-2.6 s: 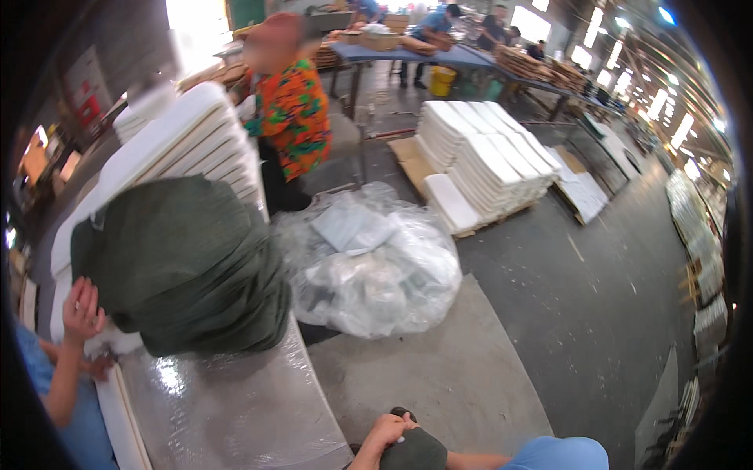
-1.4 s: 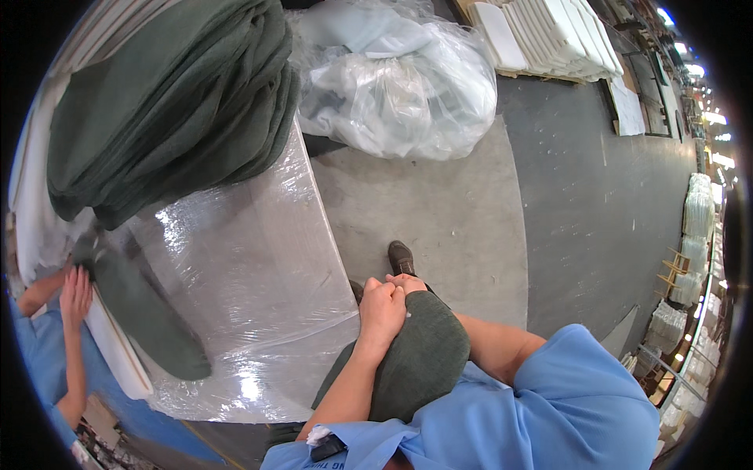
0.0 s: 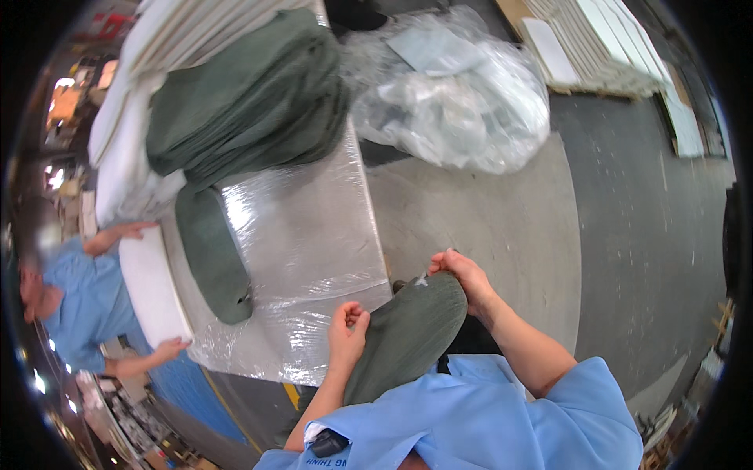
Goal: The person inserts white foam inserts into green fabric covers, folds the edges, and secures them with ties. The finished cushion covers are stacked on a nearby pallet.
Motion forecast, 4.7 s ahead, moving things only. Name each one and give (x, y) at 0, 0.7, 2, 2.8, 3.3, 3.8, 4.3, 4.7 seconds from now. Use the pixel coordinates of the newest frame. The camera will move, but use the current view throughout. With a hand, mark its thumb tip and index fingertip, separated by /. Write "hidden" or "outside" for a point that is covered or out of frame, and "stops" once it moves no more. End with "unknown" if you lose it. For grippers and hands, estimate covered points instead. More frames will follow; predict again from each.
green fabric cushion cover with white foam insert: (398, 343) (354, 330) (382, 336) (374, 327) (363, 321) (346, 360) (331, 368) (328, 351)
left hand: (368, 312)/(359, 302) (316, 325)/(317, 331) (326, 351)/(339, 355) (335, 351)/(345, 352) (324, 350)/(336, 352) (380, 402)/(354, 393) (333, 371)/(308, 379) (342, 384)/(321, 392)
right hand: (447, 248)/(433, 258) (326, 261)/(329, 250) (316, 273)/(326, 266) (315, 285)/(324, 268) (314, 282)/(320, 270) (374, 318)/(340, 310) (337, 366)/(309, 354) (335, 317)/(310, 280)

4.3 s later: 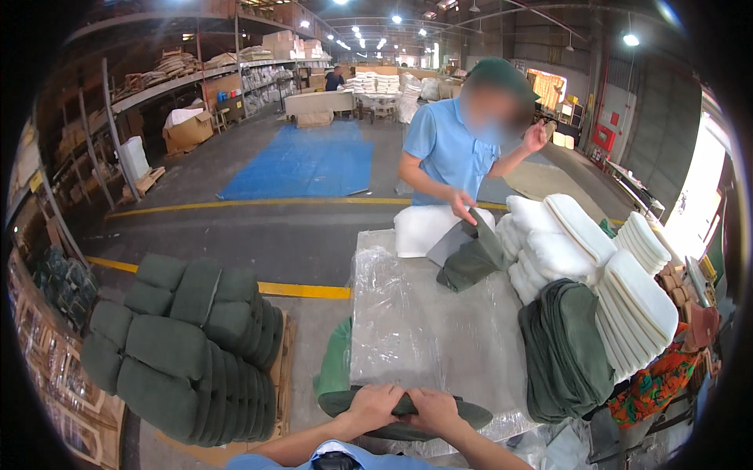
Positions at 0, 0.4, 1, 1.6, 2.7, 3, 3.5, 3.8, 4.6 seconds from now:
green fabric cushion cover with white foam insert: (404, 415) (414, 413) (404, 436) (408, 446) (397, 448) (401, 446) (406, 447) (407, 441) (414, 421)
left hand: (403, 416)/(398, 395) (380, 417)/(366, 393) (350, 461)/(352, 433) (379, 442)/(376, 427) (383, 411)/(372, 412) (385, 400)/(375, 409) (385, 402)/(375, 411) (381, 400)/(377, 398) (383, 421)/(380, 412)
right hand: (403, 418)/(414, 397) (448, 425)/(470, 408) (455, 461)/(471, 431) (448, 445)/(455, 428) (452, 404)/(446, 406) (451, 400)/(449, 404) (448, 402)/(443, 408) (449, 394)/(446, 394) (397, 442)/(408, 419)

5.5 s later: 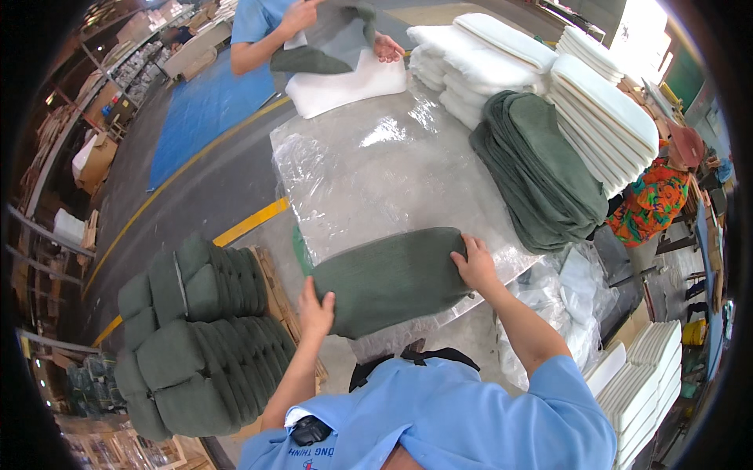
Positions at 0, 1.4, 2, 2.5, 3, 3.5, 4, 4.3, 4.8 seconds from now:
green fabric cushion cover with white foam insert: (391, 282) (398, 282) (416, 291) (405, 295) (385, 277) (381, 286) (374, 288) stops
left hand: (328, 291)/(310, 279) (303, 291)/(316, 283) (326, 297)/(323, 271) (335, 314)/(327, 278) (339, 217)/(331, 183) (367, 208)/(369, 190) (367, 210)/(370, 189) (365, 207)/(365, 196) (367, 206)/(369, 199)
right hand: (450, 250)/(462, 232) (460, 241)/(459, 244) (474, 259)/(477, 272) (476, 276)/(469, 281) (445, 299)/(431, 312) (410, 312)/(412, 323) (382, 198)/(385, 204) (377, 207)/(379, 215) (379, 209)/(379, 221)

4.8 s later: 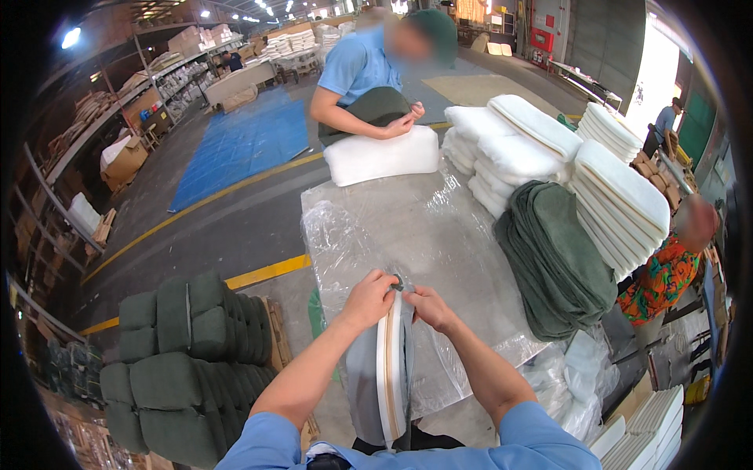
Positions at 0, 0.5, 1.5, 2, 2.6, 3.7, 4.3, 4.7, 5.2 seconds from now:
green fabric cushion cover with white foam insert: (385, 367) (381, 368) (377, 363) (373, 369) (368, 366) (380, 333) (354, 342) (321, 372) (324, 355)
left hand: (390, 288)/(393, 282) (393, 291)/(395, 284) (371, 289)/(374, 290) (365, 292)/(369, 290) (348, 276)/(361, 278) (387, 354)/(363, 302) (341, 386)/(314, 348) (271, 394)/(242, 367) (275, 354)/(255, 329)
right hand: (401, 293)/(398, 303) (399, 293)/(397, 305) (381, 286)/(384, 295) (371, 280)/(367, 283) (365, 278)/(365, 281) (394, 242)/(385, 263) (397, 289)/(376, 299) (372, 328)/(370, 335) (390, 330)/(381, 343)

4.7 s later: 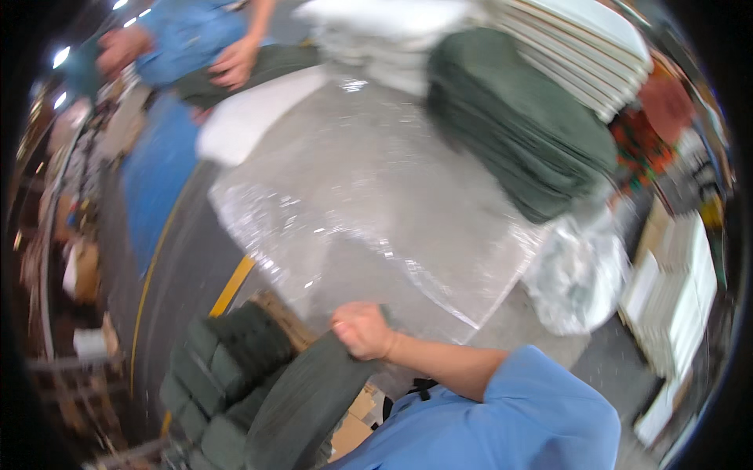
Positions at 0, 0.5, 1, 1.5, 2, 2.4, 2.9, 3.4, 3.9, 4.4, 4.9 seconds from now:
green fabric cushion cover with white foam insert: (308, 405) (311, 365) (368, 365) (390, 329) (409, 308) (441, 315) (451, 311) (454, 315) (463, 319) (462, 325) (465, 317)
left hand: (280, 450)/(245, 440) (267, 399)/(236, 388) (297, 378)/(273, 357) (326, 378)/(319, 360) (357, 384)/(341, 357) (405, 400)/(404, 354) (410, 400)/(415, 353) (458, 319)/(436, 265) (469, 310)/(447, 261) (435, 273)/(443, 274) (427, 293)/(427, 292)
right hand: (332, 327)/(338, 329) (363, 294)/(365, 307) (421, 274)/(409, 278) (471, 221)/(453, 245) (482, 196)/(451, 186) (470, 223)/(464, 190) (475, 195)/(474, 191) (480, 200)/(480, 198) (513, 231)/(508, 229) (446, 287)/(443, 270) (505, 224)/(510, 200)

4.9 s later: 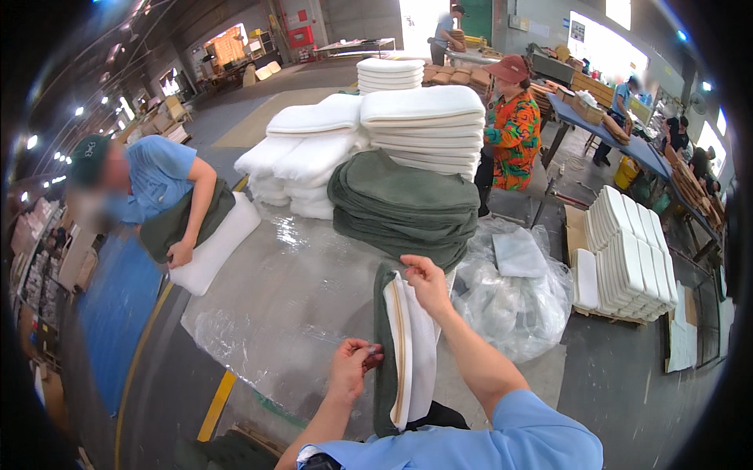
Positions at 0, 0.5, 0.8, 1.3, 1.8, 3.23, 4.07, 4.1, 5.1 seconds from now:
green fabric cushion cover with white foam insert: (402, 352) (401, 354) (400, 354) (377, 363) (376, 359) (378, 350) (368, 353) stops
left hand: (367, 346)/(366, 345) (395, 351)/(380, 341) (382, 347)/(377, 339) (393, 255)/(399, 256) (342, 259)/(344, 256) (353, 282)/(352, 280) (376, 235)/(376, 249) (380, 241)/(379, 255) (369, 264)/(364, 271)
right hand: (402, 278)/(399, 261) (383, 277)/(373, 268) (378, 277)/(369, 275) (352, 286)/(350, 285) (354, 286)/(350, 279) (360, 276)/(356, 277) (340, 284)/(341, 286) (340, 285)/(341, 286) (484, 279)/(505, 269)

